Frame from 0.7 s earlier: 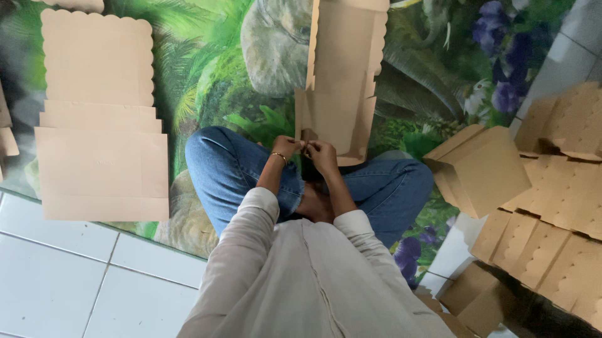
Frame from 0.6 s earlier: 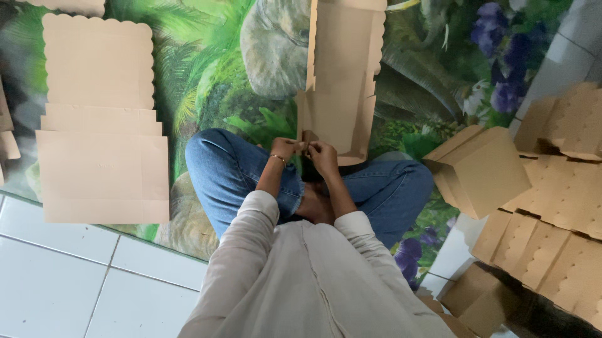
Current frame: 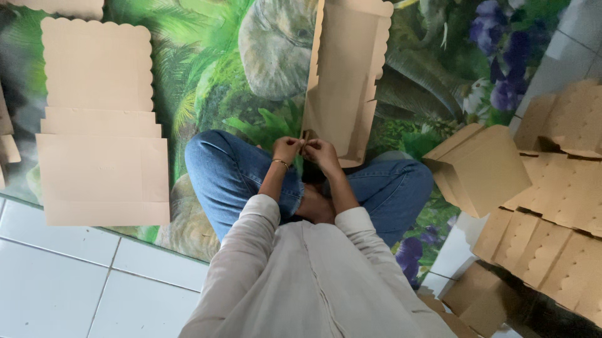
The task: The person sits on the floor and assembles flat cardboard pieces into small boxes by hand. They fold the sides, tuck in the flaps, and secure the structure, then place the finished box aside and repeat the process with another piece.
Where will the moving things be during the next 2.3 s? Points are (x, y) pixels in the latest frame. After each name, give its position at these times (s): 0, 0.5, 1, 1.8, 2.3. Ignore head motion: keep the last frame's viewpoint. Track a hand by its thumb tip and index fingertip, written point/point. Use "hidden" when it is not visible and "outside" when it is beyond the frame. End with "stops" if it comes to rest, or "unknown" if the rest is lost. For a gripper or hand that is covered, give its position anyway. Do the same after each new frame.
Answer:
left hand: (306, 140)/(298, 139) (305, 142)/(291, 137) (299, 149)/(291, 140) (316, 99)/(305, 86) (311, 93)/(309, 90)
right hand: (306, 146)/(306, 141) (295, 146)/(290, 140) (294, 146)/(293, 140) (367, 100)/(380, 96) (361, 103)/(366, 103)

